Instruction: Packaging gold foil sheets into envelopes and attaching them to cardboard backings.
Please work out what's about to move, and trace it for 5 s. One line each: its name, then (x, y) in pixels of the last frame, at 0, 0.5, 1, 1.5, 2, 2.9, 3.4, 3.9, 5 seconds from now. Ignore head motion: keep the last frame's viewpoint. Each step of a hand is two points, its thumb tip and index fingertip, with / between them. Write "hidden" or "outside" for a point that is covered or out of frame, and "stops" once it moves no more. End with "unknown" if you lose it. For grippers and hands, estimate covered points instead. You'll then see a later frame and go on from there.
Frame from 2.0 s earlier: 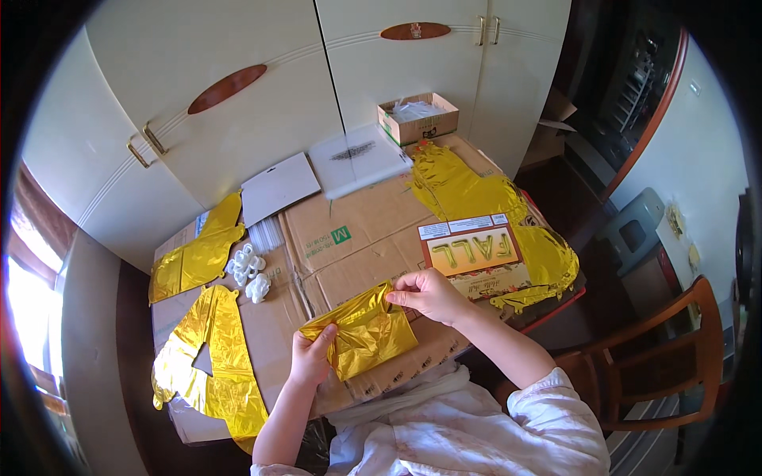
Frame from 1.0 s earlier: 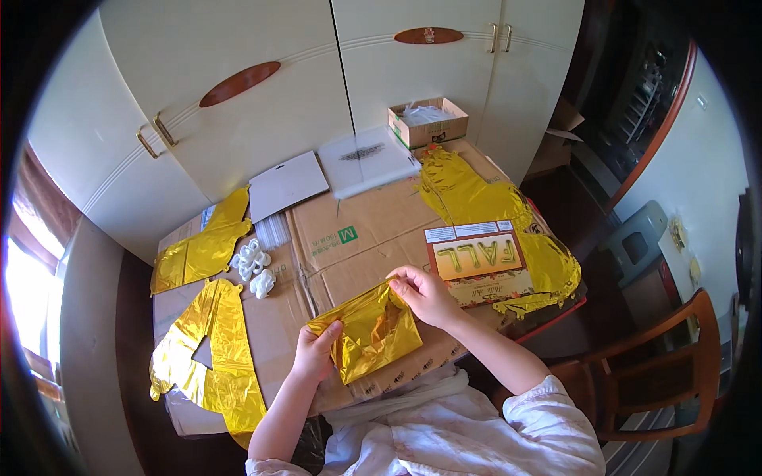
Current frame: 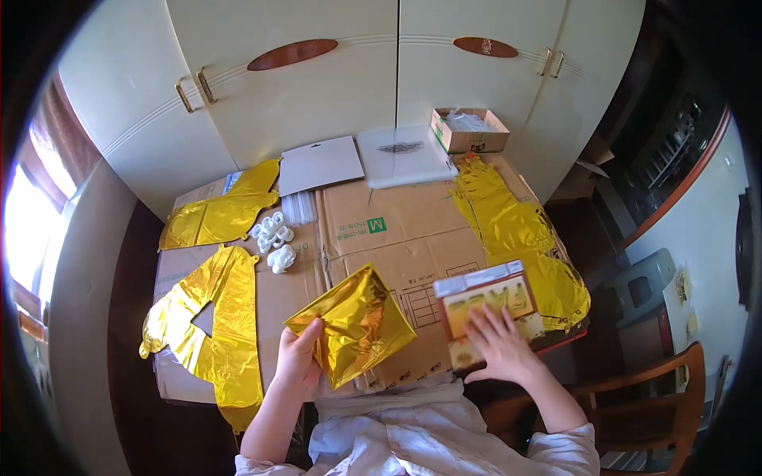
folded gold foil sheet: (354, 325) (327, 335) (372, 319) (377, 328) (374, 328) (390, 383) (403, 417) stops
FALL printed backing card with gray back: (488, 313) (452, 275) (387, 329) (388, 327) (385, 326) (397, 375) (406, 401) stops
left hand: (316, 321)/(322, 312) (290, 341)/(297, 321) (349, 329)/(352, 316) (344, 345)/(341, 322) (341, 322)/(332, 300) (356, 389)/(355, 387) (371, 429)/(370, 425) stops
right hand: (468, 372)/(469, 322) (503, 271)/(503, 253) (413, 325)/(416, 288) (380, 355)/(370, 320) (377, 349)/(363, 317) (391, 347)/(382, 328) (385, 376)/(384, 379) (388, 384)/(388, 384) (390, 391)/(389, 387)

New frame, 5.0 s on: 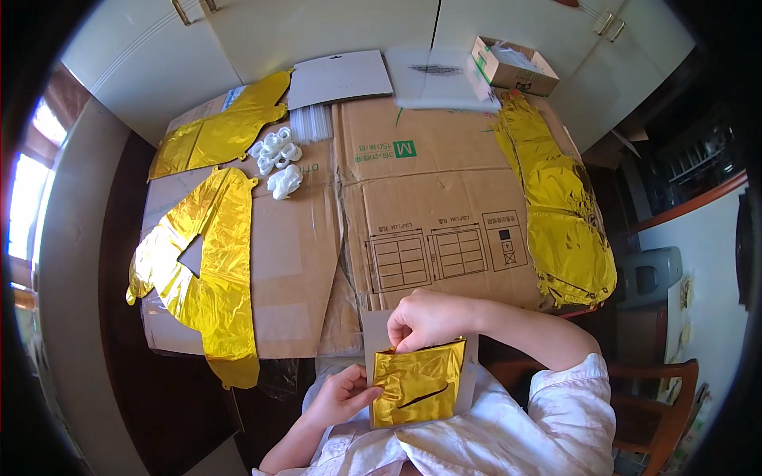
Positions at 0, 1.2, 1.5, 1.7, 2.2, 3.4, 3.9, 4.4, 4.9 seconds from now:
folded gold foil sheet: (417, 384) (412, 361) (415, 362) (414, 362) (414, 362) (415, 360) (413, 355) (410, 346) (408, 345)
FALL printed backing card with gray back: (419, 368) (418, 348) (418, 349) (418, 349) (418, 349) (419, 345) (416, 340) stops
left hand: (378, 389)/(375, 383) (389, 321)/(379, 324) (379, 323)/(374, 323) (376, 323)/(372, 322) unknown
right hand: (402, 352)/(401, 345) (395, 328)/(394, 319) (394, 328)/(395, 320) (393, 328)/(394, 320) (396, 323)/(391, 318) (409, 322)/(399, 303) (416, 316)/(404, 299) (414, 301)/(401, 285) (407, 299)/(396, 286)

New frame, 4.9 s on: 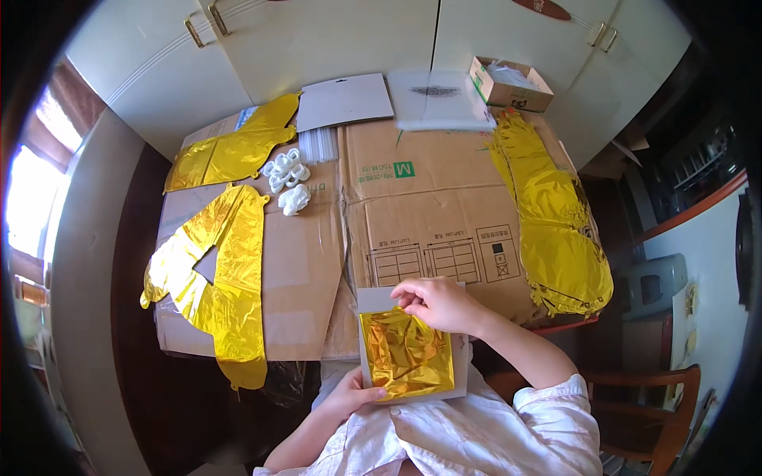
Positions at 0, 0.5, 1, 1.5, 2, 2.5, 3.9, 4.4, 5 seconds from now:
left hand: (383, 384)/(390, 373) (385, 365)/(398, 365) (387, 366)/(399, 364) (382, 362)/(396, 360) (387, 364)/(399, 363) (383, 363)/(396, 362) (384, 356)/(399, 360) (385, 356)/(400, 357) (379, 347)/(402, 350)
right hand: (406, 308)/(395, 296) (404, 364)/(391, 333) (401, 368)/(385, 326) (422, 328)/(432, 286) (424, 296)/(422, 279) (427, 294)/(421, 289) (397, 309)/(388, 297) (387, 312)/(389, 303) (390, 309)/(386, 304)

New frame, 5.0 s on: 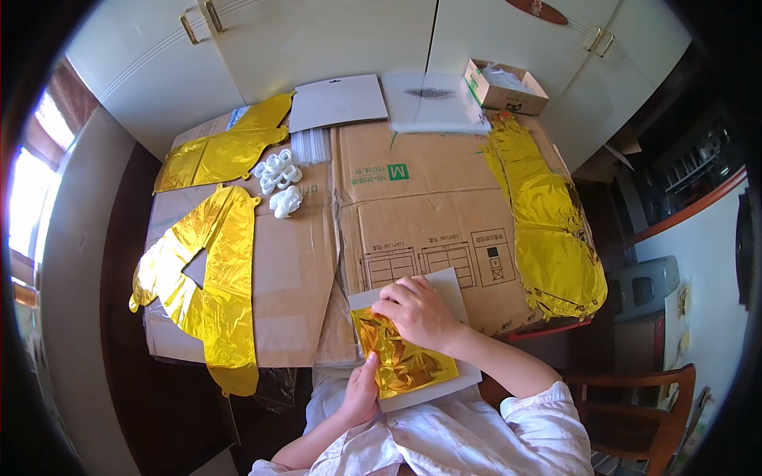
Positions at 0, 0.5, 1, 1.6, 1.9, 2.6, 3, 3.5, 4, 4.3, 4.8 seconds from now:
folded gold foil sheet: (405, 347) (406, 344) (420, 332) (423, 332) (402, 307) (404, 301) (424, 301) stops
FALL printed backing card with gray back: (416, 340) (416, 340) (422, 328) (415, 317) (411, 298) stops
left hand: (372, 353)/(395, 355) (377, 359)/(398, 358) (413, 359)/(426, 351) (437, 364)/(450, 367) (429, 330)/(457, 337) (385, 339)/(376, 288) (403, 333)/(398, 279) (362, 359)/(367, 324) (371, 366)/(375, 325) (375, 364)/(377, 326) (376, 357)/(379, 321)
right hand: (384, 314)/(379, 309) (382, 358)/(368, 321) (411, 353)/(380, 337) (451, 334)/(455, 290) (448, 312)/(449, 265) (402, 311)/(393, 268) (404, 325)/(401, 271) unknown

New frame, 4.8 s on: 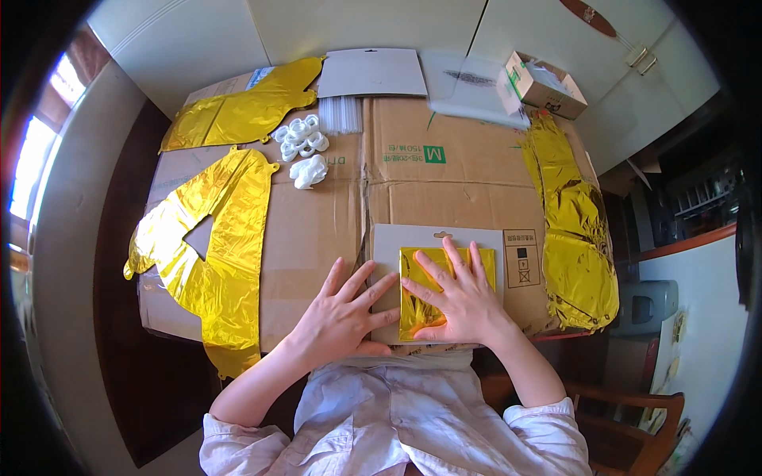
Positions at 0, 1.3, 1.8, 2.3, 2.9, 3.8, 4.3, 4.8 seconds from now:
left hand: (391, 350)/(397, 312) (384, 355)/(395, 320) (389, 353)/(397, 316) (376, 353)/(390, 326) (390, 376)/(406, 335) (401, 359)/(409, 309) (405, 324)/(404, 265) (404, 330)/(403, 253)

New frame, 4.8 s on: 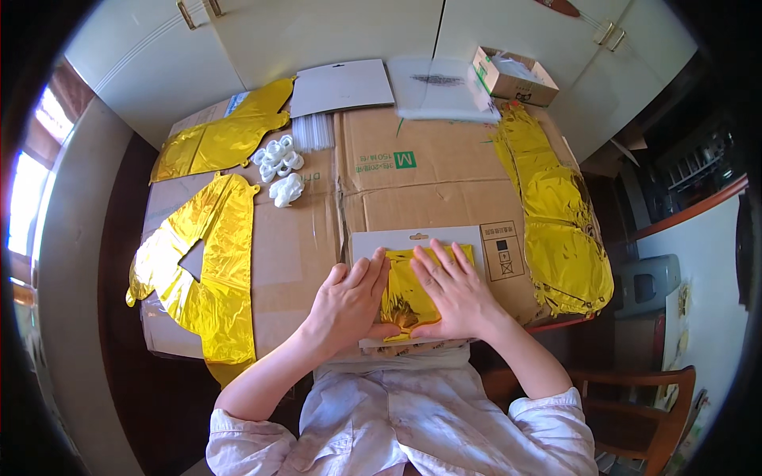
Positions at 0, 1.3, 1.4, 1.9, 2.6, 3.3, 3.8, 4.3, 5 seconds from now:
left hand: (393, 332)/(384, 258) (362, 369)/(366, 314) (366, 370)/(370, 319) (374, 365)/(378, 317) (379, 358)/(385, 315) (367, 364)/(374, 319) (374, 363)/(383, 325) (378, 362)/(387, 325) (383, 363)/(386, 321)
right hand: (411, 334)/(415, 257) (407, 329)/(401, 269) (408, 330)/(402, 269) unknown

